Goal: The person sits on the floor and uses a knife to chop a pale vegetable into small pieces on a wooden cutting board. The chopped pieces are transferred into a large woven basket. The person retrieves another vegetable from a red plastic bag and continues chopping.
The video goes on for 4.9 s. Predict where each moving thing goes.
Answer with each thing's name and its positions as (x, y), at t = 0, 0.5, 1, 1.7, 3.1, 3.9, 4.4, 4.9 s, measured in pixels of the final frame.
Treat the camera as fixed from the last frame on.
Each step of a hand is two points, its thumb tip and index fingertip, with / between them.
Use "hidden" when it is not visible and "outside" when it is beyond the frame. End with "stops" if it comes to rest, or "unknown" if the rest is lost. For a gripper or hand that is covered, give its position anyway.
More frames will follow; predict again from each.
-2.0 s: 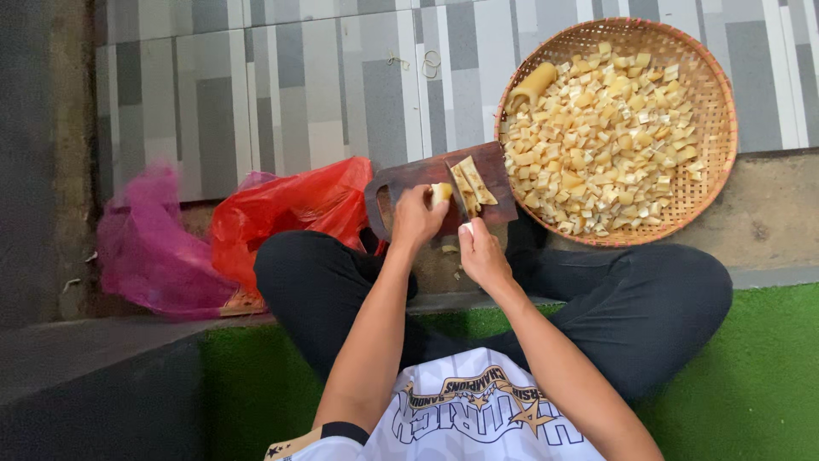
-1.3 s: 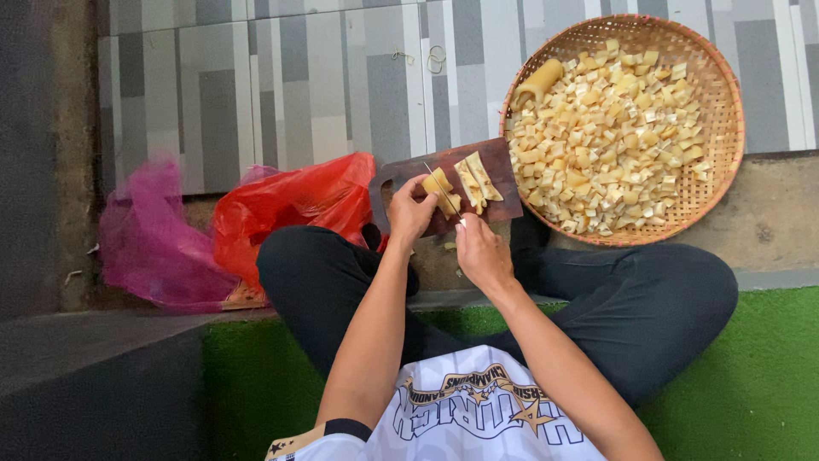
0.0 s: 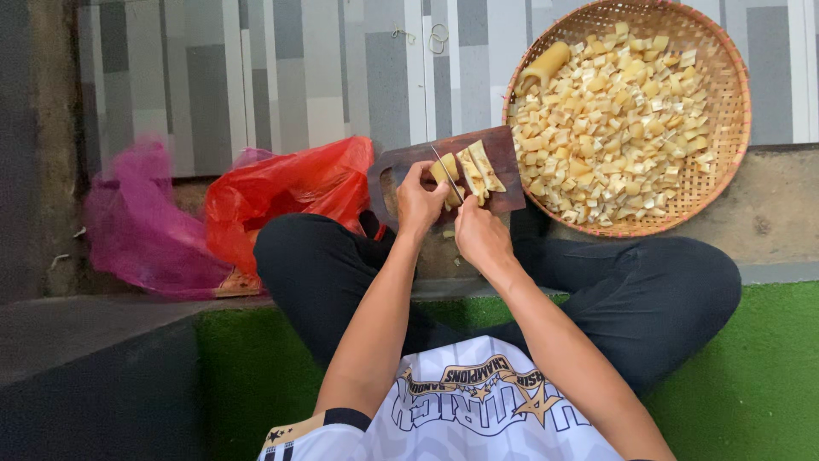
right hand: (459, 210)/(471, 214) (458, 211)/(471, 214) (457, 213)/(470, 213) (458, 210)/(470, 209) (465, 229)/(474, 228) stops

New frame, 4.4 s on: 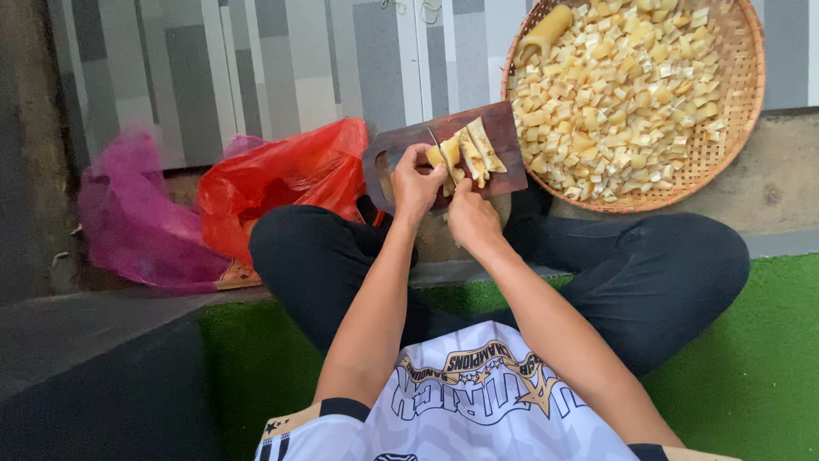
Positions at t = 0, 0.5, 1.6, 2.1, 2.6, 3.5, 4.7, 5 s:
kitchen knife with white handle: (447, 163) (449, 164) (461, 194) (459, 185) (458, 185) (512, 149) (496, 154) (490, 158)
pale vegetable chunk: (442, 155) (440, 155) (432, 157) (433, 158) (426, 154) (409, 167) stops
left hand: (444, 165)/(433, 151) (442, 161)/(430, 147) (424, 158)/(418, 132) (442, 172)/(425, 137) (422, 170)/(420, 130) (471, 170)/(478, 145) (477, 163)/(471, 152) (474, 163)/(468, 149)
right hand: (461, 203)/(468, 192) (461, 206)/(467, 201) (468, 228)/(479, 227) (464, 212)/(473, 214) (464, 214)/(473, 213) (521, 183)/(529, 183) (507, 186)/(520, 190) (501, 190)/(513, 194)

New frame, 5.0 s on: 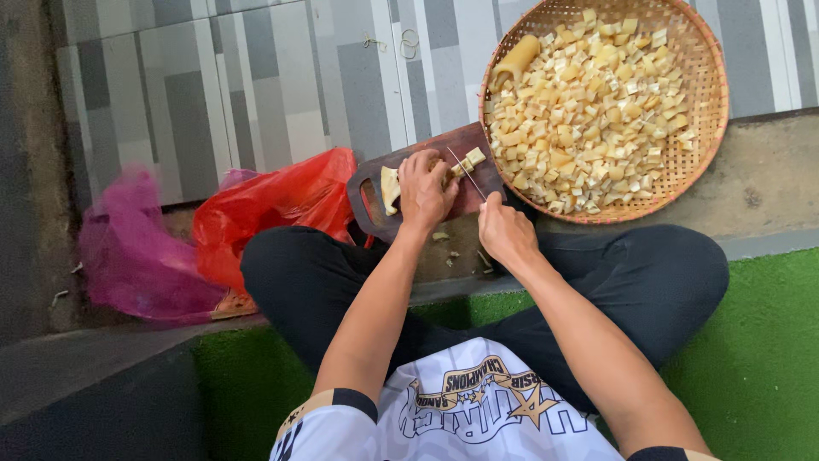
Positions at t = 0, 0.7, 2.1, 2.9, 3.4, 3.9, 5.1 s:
kitchen knife with white handle: (470, 177) (470, 172) (470, 212) (528, 158) (539, 139) (474, 189) (496, 157)
pale vegetable strips: (462, 165) (453, 181) (435, 173) (432, 177) (435, 175) (428, 190) (437, 187)
left hand: (455, 182)/(447, 169) (447, 192)/(440, 176) (431, 174)/(433, 152) (441, 194)/(419, 161) (448, 207)/(425, 151) (436, 221)/(411, 153) (440, 209)/(432, 181)
right hand: (482, 206)/(494, 209) (480, 206)/(493, 209) (487, 235)/(496, 240) (522, 181)/(528, 190) (527, 153)/(526, 166) (484, 193)/(484, 190) (493, 180)/(492, 177)

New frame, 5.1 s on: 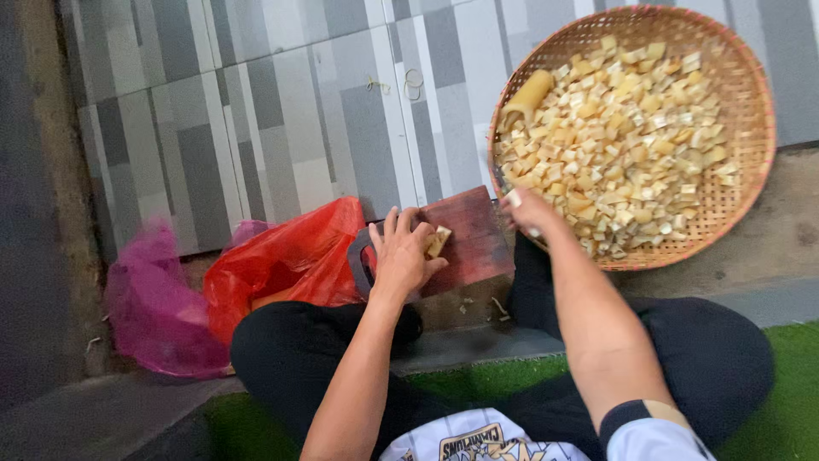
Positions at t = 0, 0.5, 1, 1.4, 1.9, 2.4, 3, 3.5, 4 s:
kitchen knife with white handle: (505, 186) (485, 200) (465, 241) (462, 233) (464, 235) (460, 238) (468, 244) (456, 238) (456, 235)
pale vegetable strips: (438, 241) (455, 232) (454, 230) (455, 231) (453, 231) (452, 227) (452, 234) (448, 229) (444, 230)
left hand: (442, 266)/(432, 235) (448, 247)/(447, 232) (446, 246)/(444, 233) (448, 248)/(446, 231) (449, 248)/(438, 229) (445, 245)/(440, 225) (449, 247)/(443, 227) (445, 242)/(437, 227) (438, 246)/(437, 232)
right hand: (504, 211)/(502, 208) (496, 225)/(505, 228) (474, 273)/(490, 276) (472, 266)/(486, 267) (472, 267)/(487, 270) (470, 270)/(484, 271) (476, 271)/(490, 272) (465, 268)/(480, 268) (468, 266)/(483, 267)

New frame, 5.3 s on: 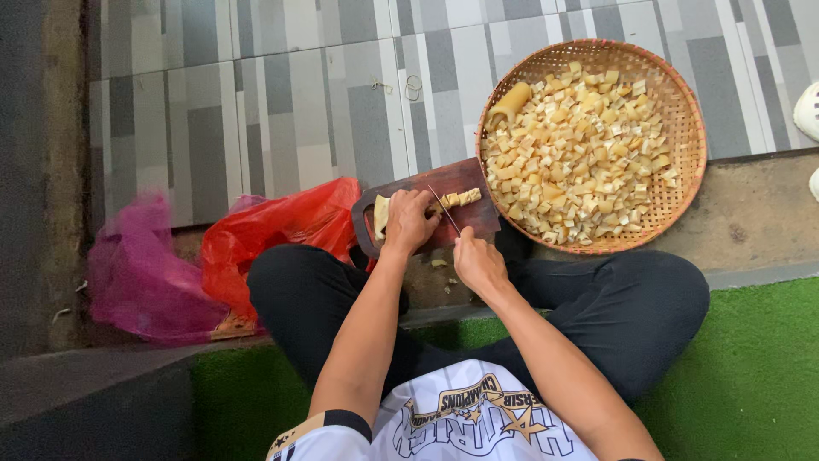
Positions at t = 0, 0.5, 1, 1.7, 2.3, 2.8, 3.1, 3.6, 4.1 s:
kitchen knife with white handle: (448, 214) (450, 221) (467, 211) (484, 176) (626, 130) (467, 205) (457, 213) (452, 218) (448, 211)
pale vegetable strips: (438, 205) (435, 206) (439, 203) (413, 219) (413, 219) (440, 212) stops
left hand: (435, 215)/(430, 202) (434, 211)/(430, 206) (433, 213)/(434, 190) (470, 201)/(469, 193) (486, 162)/(478, 143) (432, 223)/(433, 199) (442, 217)/(434, 201) (440, 214)/(436, 205) (438, 219)/(438, 209)
right hand: (456, 240)/(468, 244) (455, 242)/(467, 245) (468, 221)/(478, 222) (477, 204)/(475, 193) (611, 154)/(616, 138) (477, 229)/(482, 225) (470, 240)/(478, 242) (463, 249)/(473, 249) (462, 247)/(468, 244)

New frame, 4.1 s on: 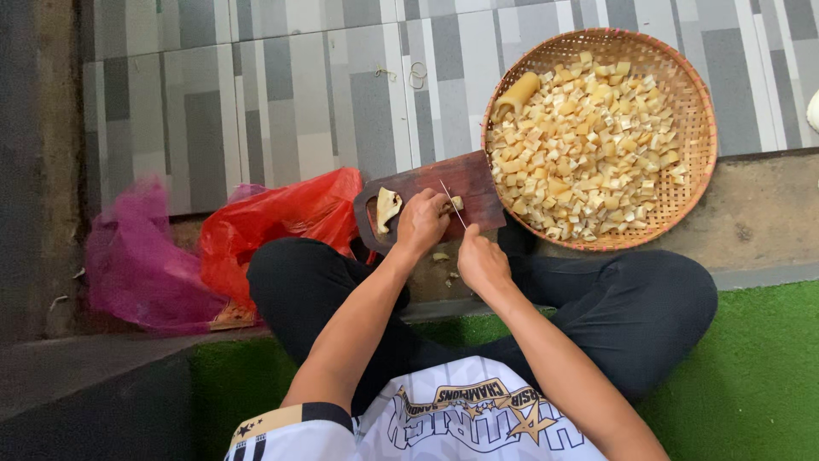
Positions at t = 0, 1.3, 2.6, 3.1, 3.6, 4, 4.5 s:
right hand: (469, 244)/(475, 241) (457, 231)/(467, 233) (457, 236)/(463, 231) (477, 246)/(487, 242) (457, 240)/(467, 240) (456, 246)/(466, 246) (453, 247)/(461, 242)

